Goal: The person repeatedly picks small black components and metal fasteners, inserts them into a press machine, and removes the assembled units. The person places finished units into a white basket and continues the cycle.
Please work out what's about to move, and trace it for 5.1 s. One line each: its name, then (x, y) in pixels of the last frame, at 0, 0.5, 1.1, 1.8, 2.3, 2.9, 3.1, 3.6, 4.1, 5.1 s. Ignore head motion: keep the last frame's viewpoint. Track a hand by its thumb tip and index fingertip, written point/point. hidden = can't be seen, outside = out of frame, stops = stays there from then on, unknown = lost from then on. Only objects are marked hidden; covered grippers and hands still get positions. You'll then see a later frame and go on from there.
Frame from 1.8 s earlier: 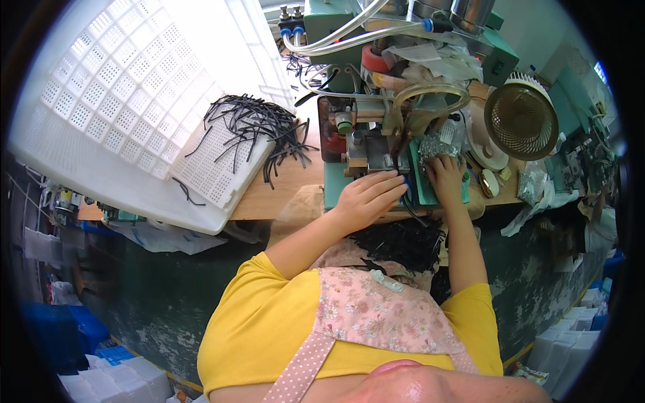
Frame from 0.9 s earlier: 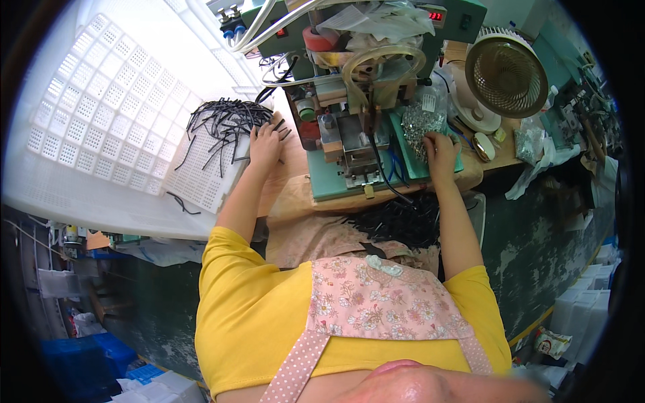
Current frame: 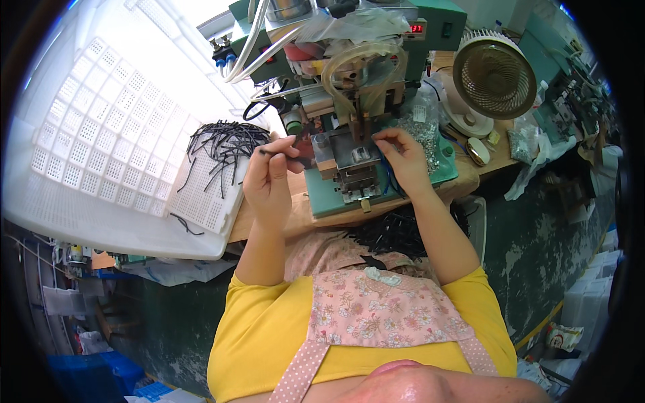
short black cord: (285, 156) (287, 140) (385, 201) (374, 189) (374, 189) (374, 189) hidden hidden hidden hidden
short black cord: hidden hidden hidden hidden hidden (234, 135) (252, 142) (312, 167) (390, 202) (375, 196)
left hand: (279, 149)/(287, 135) (309, 146)/(311, 134) (377, 184)/(381, 175) (325, 170)/(299, 155) (291, 154)/(281, 150) (246, 144)/(246, 135) (308, 164)/(312, 151) (327, 153)/(328, 145) (374, 187)/(383, 179) (274, 151)/(270, 145)
right hand: (377, 143)/(377, 138) (361, 149)/(371, 141) (437, 162)/(439, 154) (423, 150)/(422, 142) (421, 151)/(422, 146) (368, 148)/(375, 141) (364, 148)/(373, 142) (364, 148)/(373, 141) (428, 169)/(428, 160) (422, 149)/(424, 145)

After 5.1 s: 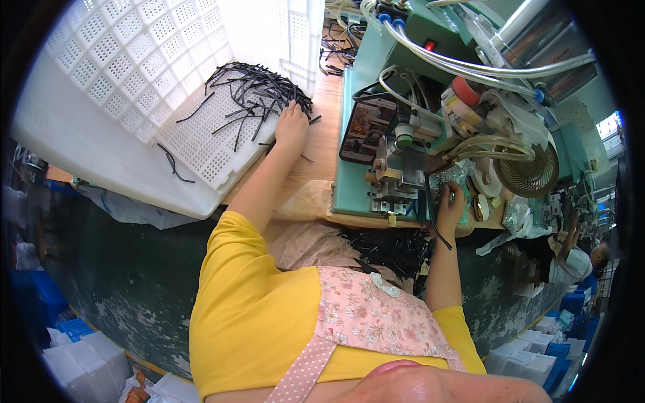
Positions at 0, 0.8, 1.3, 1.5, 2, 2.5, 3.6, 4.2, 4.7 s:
short black cord: hidden (315, 124) (402, 220) (408, 227) (407, 206) (407, 206) hidden hidden hidden
short black cord: hidden hidden hidden hidden hidden hidden (397, 219) (416, 224) (410, 208)
left hand: (302, 122)/(299, 115) (337, 133)/(345, 127) (419, 206)/(431, 201) (419, 207)/(429, 202) (341, 163)/(359, 154) (333, 137)/(344, 119) (407, 202)/(417, 198) (421, 209)/(428, 205) (336, 152)/(354, 134)
right hand: (446, 187)/(448, 184) (422, 171)/(429, 167) (467, 185)/(472, 182) (454, 204)/(457, 196) (446, 188)/(448, 183) (443, 188)/(446, 182) (432, 172)/(441, 168) (446, 203)/(451, 194) (443, 188)/(444, 183)

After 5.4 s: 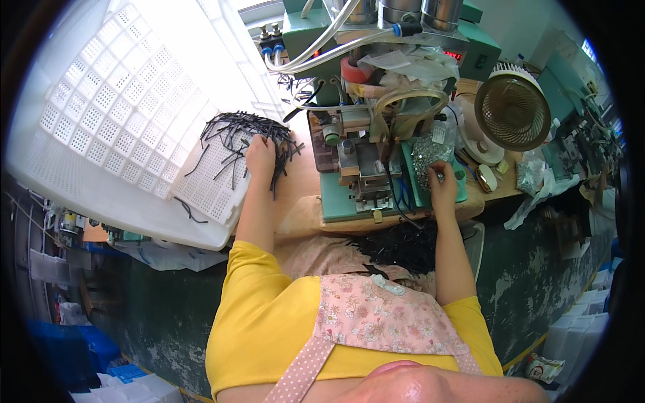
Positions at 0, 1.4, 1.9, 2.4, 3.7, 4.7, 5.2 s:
short black cord: (265, 139) (401, 213) (399, 202) (399, 202) hidden hidden hidden
short black cord: hidden hidden hidden (275, 153) (405, 214) (400, 200) (400, 200)
left hand: (271, 139)/(263, 141) (394, 199)/(400, 190) (318, 155)/(311, 144) (279, 153)/(274, 154) (390, 198)/(401, 188) (292, 159)/(289, 159) (280, 166)/(280, 162)
right hand: (428, 169)/(431, 165) (453, 187)/(451, 177) (435, 169)/(436, 163) (433, 170)/(433, 167) (441, 164)/(447, 156) (434, 170)/(434, 164) (430, 170)/(431, 164)

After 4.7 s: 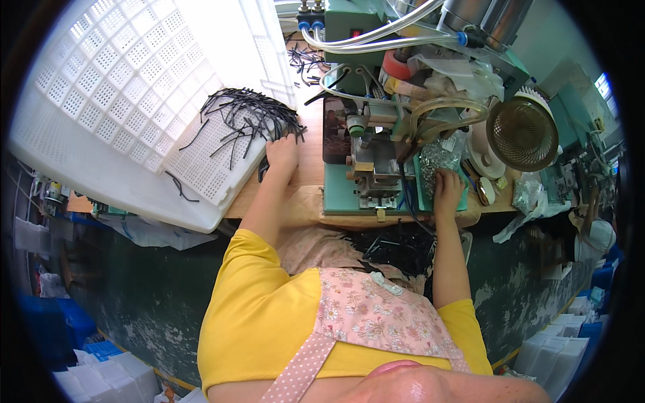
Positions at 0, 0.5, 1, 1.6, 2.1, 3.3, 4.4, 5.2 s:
short black cord: hidden (283, 167) (335, 176) (402, 213) (410, 216) (392, 199) hidden hidden
short black cord: hidden hidden hidden hidden hidden (265, 134) (406, 216) (398, 202)
short black cord: hidden hidden hidden hidden hidden hidden (276, 198) (284, 164)
left hand: (294, 145)/(291, 144) (283, 150)/(283, 146) (346, 168)/(352, 157) (399, 198)/(412, 188) (400, 198)/(411, 189) (269, 140)/(265, 138) (406, 200)/(412, 193) (280, 171)/(277, 166)
right hand: (438, 175)/(439, 170) (435, 175)/(437, 170) (397, 161)/(407, 157) (468, 175)/(474, 171) (434, 186)/(436, 181) (426, 170)/(430, 164) (436, 195)/(437, 188) (432, 177)/(435, 173)

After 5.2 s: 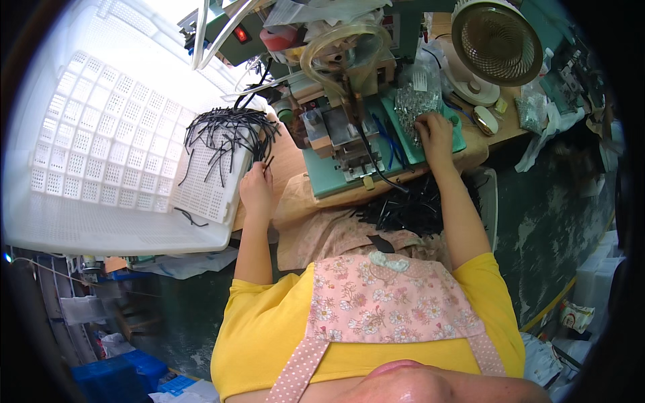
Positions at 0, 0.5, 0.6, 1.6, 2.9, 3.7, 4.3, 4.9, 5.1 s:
short black cord: (267, 164) (239, 157) (242, 158) (396, 175) (394, 159) hidden hidden hidden hidden
short black cord: hidden hidden hidden hidden hidden (377, 185) (401, 169) (396, 159) (396, 159)
left hand: (267, 172)/(263, 168) (245, 167)/(241, 163) (250, 163)/(248, 160) (374, 160)/(382, 150) (268, 143)/(264, 140) (354, 160)/(361, 148) (371, 159)/(375, 149) (290, 122)/(297, 105) (277, 124)/(274, 109)
right hand: (418, 124)/(419, 119) (411, 121)/(412, 115) (400, 118)/(400, 111) (440, 130)/(440, 120) (415, 124)/(420, 122) (376, 118)/(384, 108) (433, 127)/(434, 119) (430, 121)/(427, 114) (427, 121)/(425, 114)

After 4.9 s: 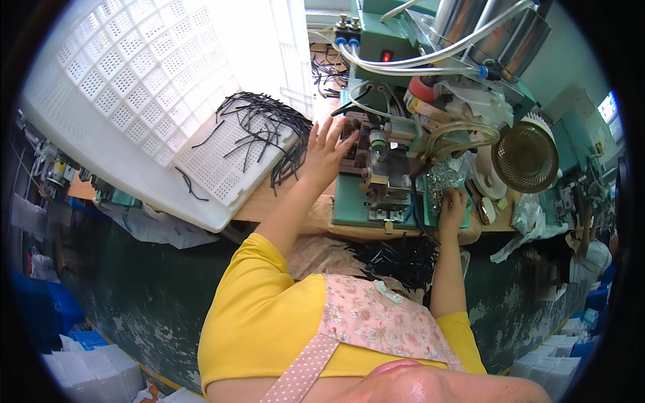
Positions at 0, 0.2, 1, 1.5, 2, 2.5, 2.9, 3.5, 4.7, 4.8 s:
short black cord: hidden hidden (332, 140) (431, 231) (422, 218) (422, 218) (422, 218) (422, 218) hidden hidden
short black cord: hidden hidden hidden hidden hidden hidden hidden (309, 129) (397, 210) (397, 210)
left hand: (340, 145)/(355, 134) (327, 140)/(333, 126) (328, 146)/(331, 138) (407, 208)/(421, 202) (391, 207)/(399, 198) (339, 151)/(355, 136) (277, 129)/(277, 119) (315, 138)/(323, 126) (329, 146)/(329, 133) (314, 132)/(311, 118)
right hand: (446, 195)/(447, 189) (444, 194)/(446, 188) (411, 179)/(417, 173) (456, 190)/(461, 186) (439, 197)/(439, 191) (442, 194)/(444, 188) (439, 194)/(441, 189) (412, 178)/(419, 173) (439, 194)/(440, 189) (438, 194)/(440, 189)

